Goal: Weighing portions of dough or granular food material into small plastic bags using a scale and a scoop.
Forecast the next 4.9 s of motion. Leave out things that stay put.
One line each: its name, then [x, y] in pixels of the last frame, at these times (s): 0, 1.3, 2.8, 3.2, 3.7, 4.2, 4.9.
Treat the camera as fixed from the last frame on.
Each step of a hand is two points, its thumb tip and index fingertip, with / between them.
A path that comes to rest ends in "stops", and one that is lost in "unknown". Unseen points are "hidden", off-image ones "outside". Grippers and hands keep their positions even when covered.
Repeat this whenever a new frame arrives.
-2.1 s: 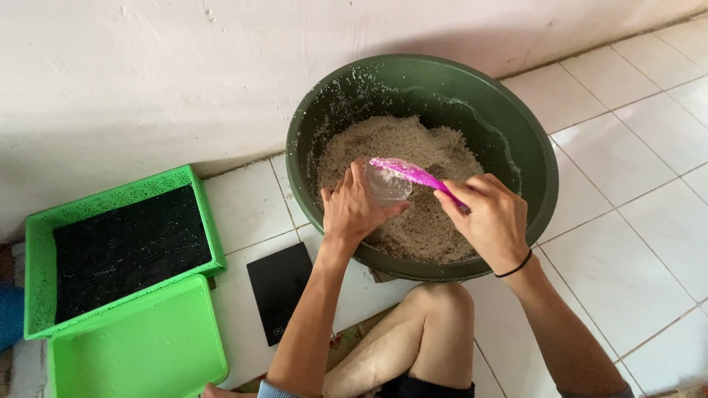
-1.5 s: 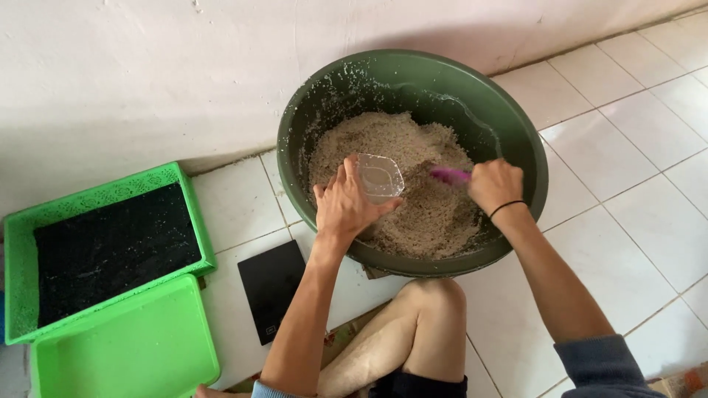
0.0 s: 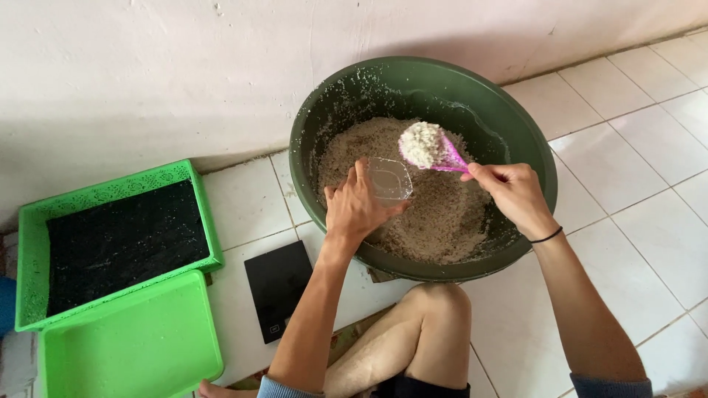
pink plastic scoop: [451, 159] [428, 177] [477, 174] [448, 218] [442, 205] [446, 157] [428, 175]
right hand: [470, 169]/[467, 179] [444, 191]/[450, 190] [490, 181]/[499, 192] [458, 214]/[481, 226] [456, 199]/[478, 220] [465, 167]/[458, 175] [443, 185]/[445, 185]

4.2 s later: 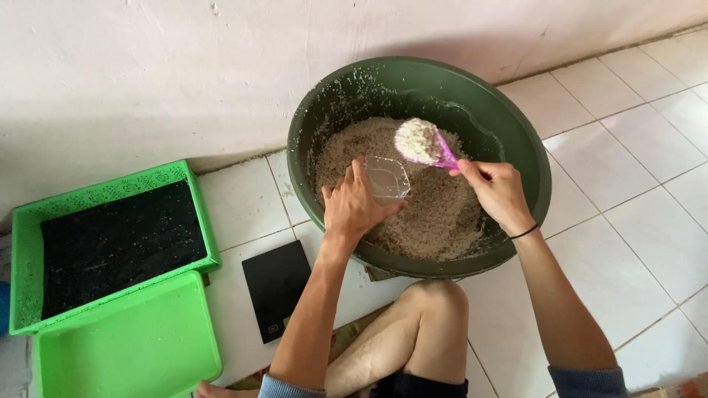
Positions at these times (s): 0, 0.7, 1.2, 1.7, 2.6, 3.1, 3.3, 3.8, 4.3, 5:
pink plastic scoop: [442, 156] [425, 174] [423, 175] [418, 175] [416, 175] [463, 166] [454, 192] [436, 206] [441, 153] [423, 175]
right hand: [461, 165]/[454, 174] [440, 183]/[442, 183] [437, 185]/[442, 184] [436, 187]/[441, 187] [435, 189]/[440, 187] [470, 172]/[486, 182] [464, 190]/[480, 204] [449, 204]/[453, 214] [456, 163]/[456, 167] [438, 184]/[442, 183]

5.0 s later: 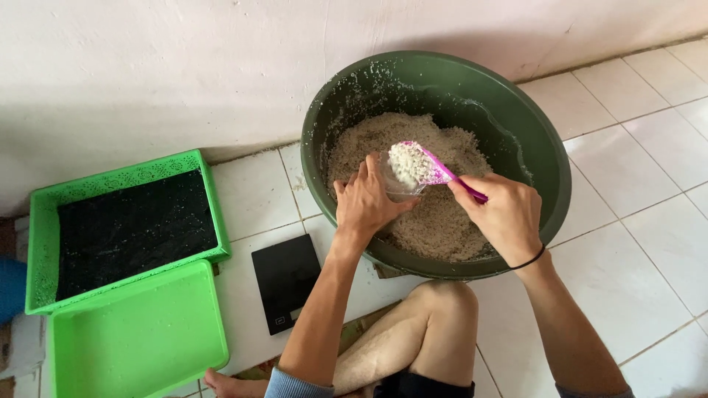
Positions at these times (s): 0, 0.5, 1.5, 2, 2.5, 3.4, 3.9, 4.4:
pink plastic scoop: [439, 174] [435, 174] [452, 211] [452, 185] [457, 196] [446, 226] stops
small clear plastic bag: [398, 180] [400, 181] [412, 193] [411, 192] [410, 190] [408, 192] stops
left hand: [416, 205]/[376, 159] [416, 205]/[377, 160] [391, 193]/[399, 170] [386, 188]/[389, 173] [386, 183]/[389, 172] [378, 188]/[379, 193] [377, 184]/[378, 182] [374, 186]/[374, 190]
right hand: [454, 183]/[458, 182] [448, 188]/[455, 187] [460, 213]/[464, 210] [468, 202]/[462, 189] [472, 211]/[471, 203] [435, 193]/[440, 193] [437, 186]/[439, 189] [428, 192]/[432, 191]

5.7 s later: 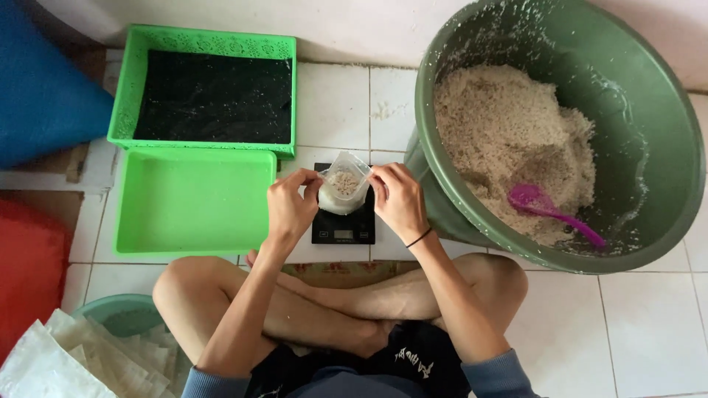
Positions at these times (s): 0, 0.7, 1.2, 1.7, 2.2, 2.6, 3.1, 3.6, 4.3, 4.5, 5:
small clear plastic bag: [344, 185] [354, 189] [354, 196] [354, 196] [354, 196] [354, 196] [354, 196] [352, 191] [531, 101] [548, 130] [522, 160]
left hand: [319, 181]/[321, 181] [331, 191]/[332, 184] [300, 227]/[308, 219] [310, 228]/[310, 219] [310, 228]/[310, 219] [313, 218]/[315, 208] [320, 211]/[316, 191] [329, 187]/[331, 187] [516, 51]/[518, 53] [521, 96]/[527, 103] [513, 128]/[506, 135]
right hand: [372, 177]/[370, 179] [379, 190]/[379, 185] [383, 226]/[386, 226] [383, 220]/[388, 224] [380, 219]/[381, 220] [379, 217]/[377, 213] [377, 207]/[376, 202] [374, 189]/[374, 186] [605, 129]/[609, 130] [600, 148]/[610, 149] [555, 188]/[556, 180]

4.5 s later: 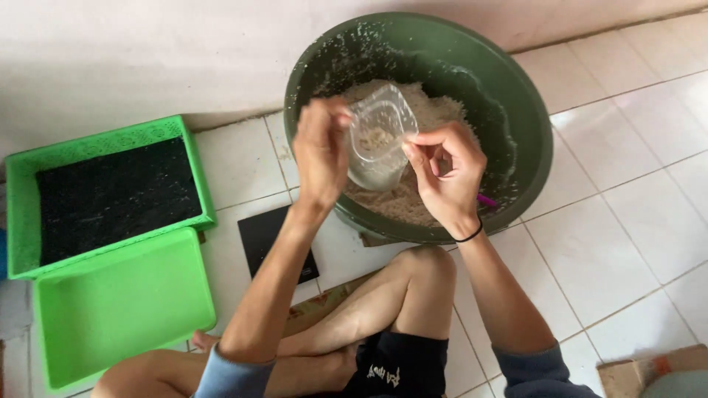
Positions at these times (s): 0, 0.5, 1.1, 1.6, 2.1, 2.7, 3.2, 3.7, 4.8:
pink plastic scoop: [482, 199] [482, 199] [445, 174] [437, 173] [435, 171] [451, 127] [447, 136] [462, 118] [451, 149]
small clear plastic bag: [378, 135] [390, 159] [387, 156] stops
left hand: [341, 117]/[346, 121] [365, 138]/[363, 145] [364, 139]/[361, 141] stops
right hand: [406, 141]/[413, 139] [426, 173]/[427, 165] [454, 172]/[468, 180] [452, 170]/[460, 185] [457, 171]/[444, 171] [468, 139]/[460, 138] [470, 152]/[464, 141] [480, 143]/[481, 133] [460, 152]/[466, 157]

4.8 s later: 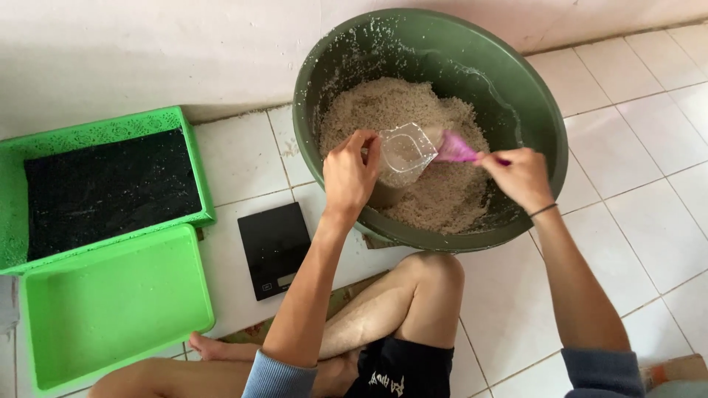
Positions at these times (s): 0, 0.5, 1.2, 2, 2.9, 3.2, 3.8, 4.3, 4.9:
pink plastic scoop: [466, 154] [474, 137] [469, 141] [464, 142] [452, 194] [445, 200] stops
small clear plastic bag: [404, 157] [405, 159] [404, 158] [404, 156] [407, 154] [406, 154] [404, 151] [324, 126] [247, 247]
left hand: [375, 141]/[375, 138] [378, 141]/[377, 142] [379, 141]/[377, 141] [378, 140]/[375, 141] [375, 142]/[377, 138] [377, 143]/[378, 139] [367, 144]/[370, 143] [265, 110]/[276, 108] [220, 250]/[223, 244]
right hand: [476, 158]/[481, 163] [495, 149]/[493, 147] [488, 155]/[491, 146] [485, 154]/[485, 149] [454, 197]/[457, 198] [431, 180]/[429, 161] [431, 144]/[432, 147] [378, 103]/[371, 106] [268, 230]/[265, 229]

